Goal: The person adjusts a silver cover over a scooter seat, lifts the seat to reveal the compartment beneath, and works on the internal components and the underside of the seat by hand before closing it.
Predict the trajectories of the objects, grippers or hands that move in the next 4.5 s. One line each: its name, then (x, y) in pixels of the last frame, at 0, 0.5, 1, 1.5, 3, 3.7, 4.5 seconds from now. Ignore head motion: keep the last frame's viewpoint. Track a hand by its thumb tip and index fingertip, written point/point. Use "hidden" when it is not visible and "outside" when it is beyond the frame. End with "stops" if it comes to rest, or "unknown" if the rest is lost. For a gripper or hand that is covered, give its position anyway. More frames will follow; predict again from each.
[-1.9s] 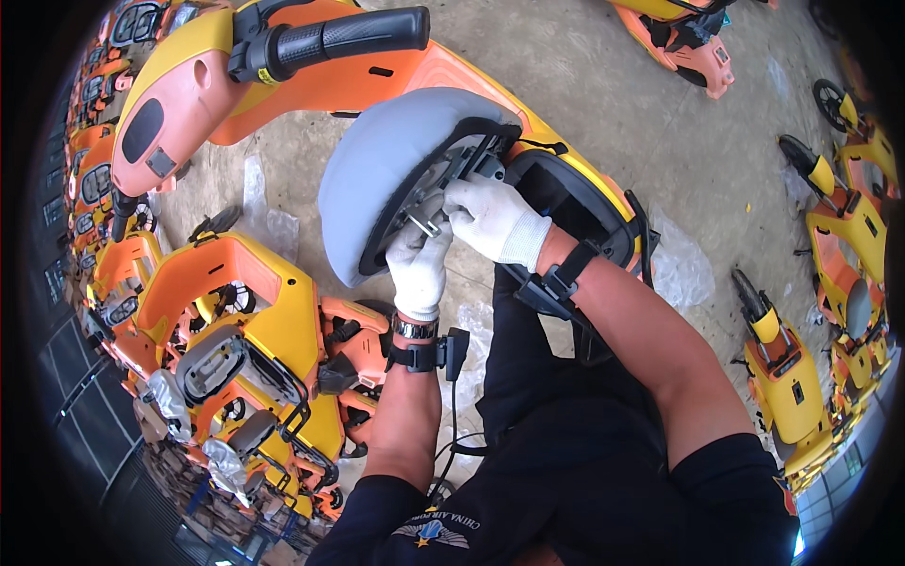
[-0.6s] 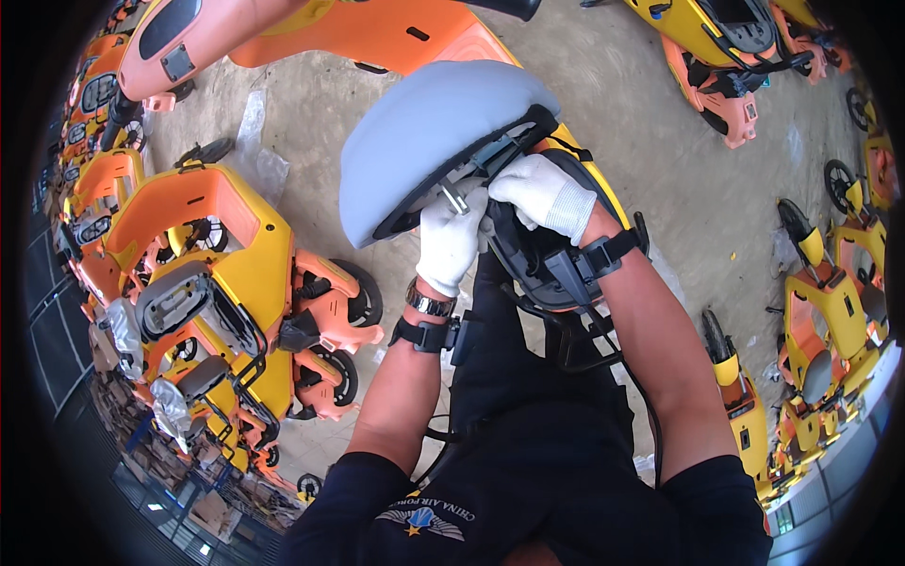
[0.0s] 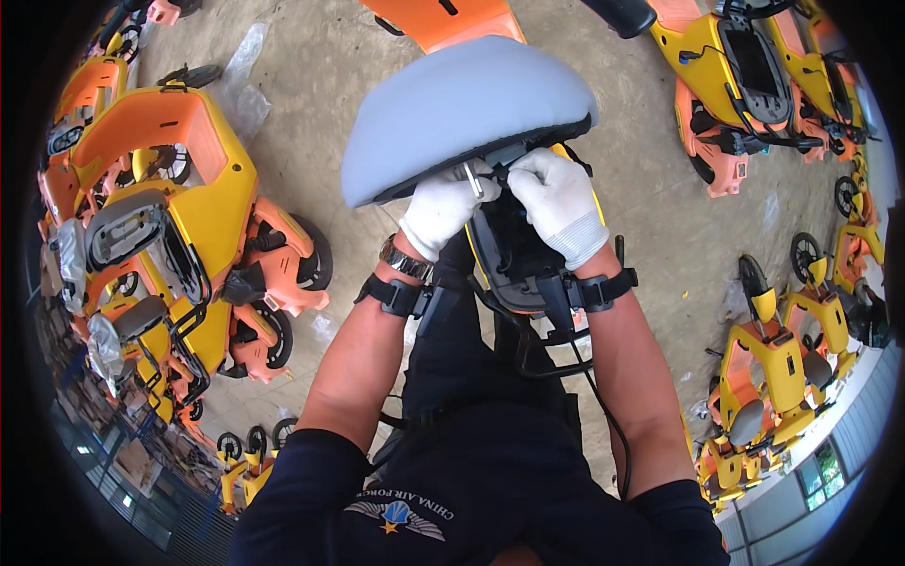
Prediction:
scooter seat with silver-grey cover: (467, 116) (467, 115) (470, 127) (474, 118) (462, 97) (476, 83) (484, 87)
black seat cover strap: (501, 173) (520, 185) (528, 172) hidden (473, 163) (474, 143) (478, 178)
left hand: (498, 188)/(497, 184) (497, 182)/(503, 185) (474, 205)/(473, 190) (456, 196)/(456, 183) (462, 194)/(461, 169) (497, 154)/(519, 142) (509, 178)/(511, 166)
right hand: (522, 172)/(519, 173) (539, 215)/(534, 213) (553, 148)/(546, 168) (528, 172)/(508, 159) (509, 147)/(512, 145) (519, 137)/(528, 134) (521, 142)/(535, 137)

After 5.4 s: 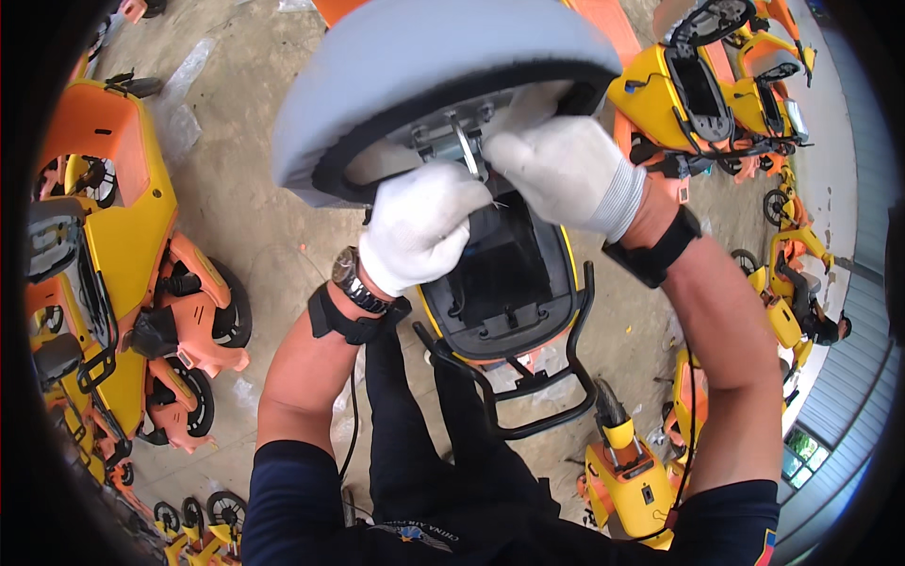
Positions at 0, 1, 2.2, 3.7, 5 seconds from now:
scooter seat with silver-grey cover: (441, 92) (425, 89) (426, 91) (441, 106) (404, 106)
black seat cover strap: hidden (457, 170) (507, 164) hidden (480, 225)
left hand: (467, 204)/(485, 197) (474, 161)/(473, 147) (460, 166)/(458, 162) (476, 172)/(487, 162) (456, 183)/(470, 168)
right hand: (521, 167)/(517, 161) (458, 200)/(474, 143) (536, 145)/(532, 150) (511, 188)/(501, 200) (557, 242)/(556, 239)

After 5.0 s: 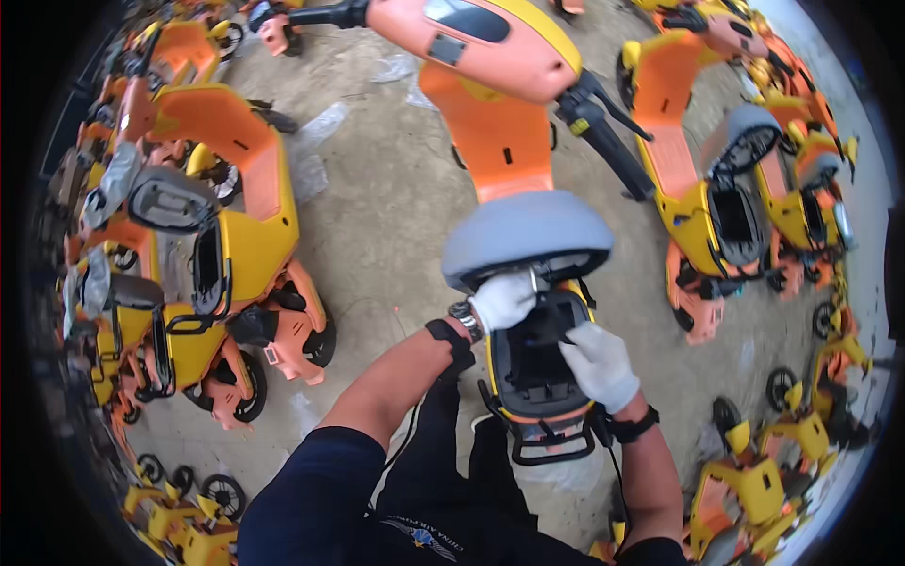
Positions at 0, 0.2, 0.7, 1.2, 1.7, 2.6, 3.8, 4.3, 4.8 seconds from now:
scooter seat with silver-grey cover: (526, 241) (536, 243) (524, 239) (534, 244) (523, 245) (482, 222) (557, 259) (548, 250) (547, 244)
black seat cover strap: (554, 325) (536, 316) (545, 300) (547, 303) (553, 291) (527, 297) hidden hidden (549, 314)
left hand: (547, 298)/(557, 290) (559, 308)/(558, 299) (546, 302)/(554, 297) (550, 306)/(561, 291) (536, 289)/(542, 288) (516, 307)/(517, 304) (545, 305)/(552, 296) (542, 298)/(547, 290) (543, 295)/(550, 295)
right hand: (595, 343)/(595, 343) (494, 358)/(497, 356) (559, 289)/(550, 295) (580, 286)/(572, 286) (593, 287)/(587, 290) (558, 293)/(558, 293) (577, 307)/(570, 290) (575, 297)/(572, 295) (568, 295)/(564, 294)

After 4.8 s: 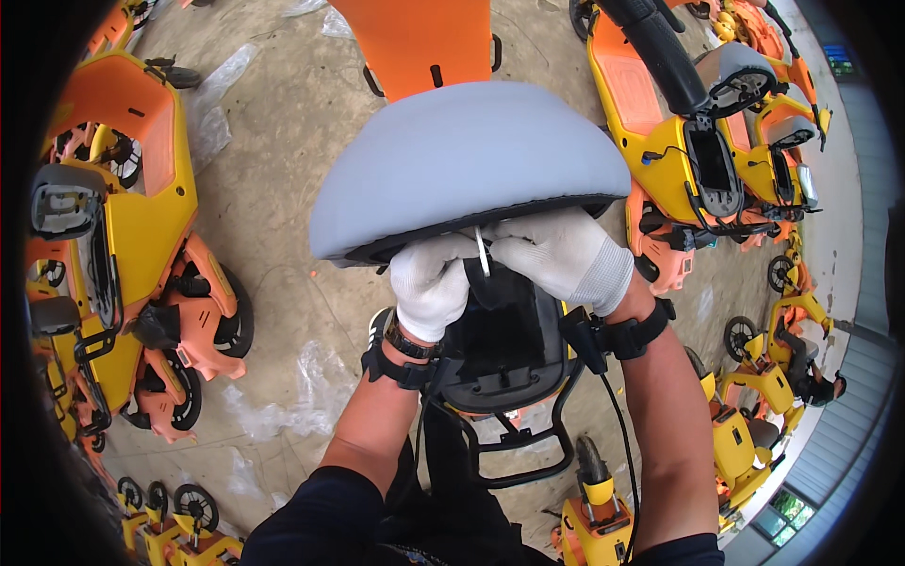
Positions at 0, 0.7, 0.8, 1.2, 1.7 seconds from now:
scooter seat with silver-grey cover: (470, 173) (469, 176) (474, 177) (473, 169) (432, 163)
black seat cover strap: (481, 280) (471, 288) (483, 294) (454, 305) (456, 209)
left hand: (468, 251)/(479, 251) (458, 302)/(463, 303) (457, 315)/(461, 314) (430, 348)/(429, 347) (369, 288)/(349, 253)
right hand: (507, 249)/(502, 247) (523, 226)/(520, 228) (524, 221)/(523, 224) (514, 222)/(515, 224) (556, 275)/(566, 247)

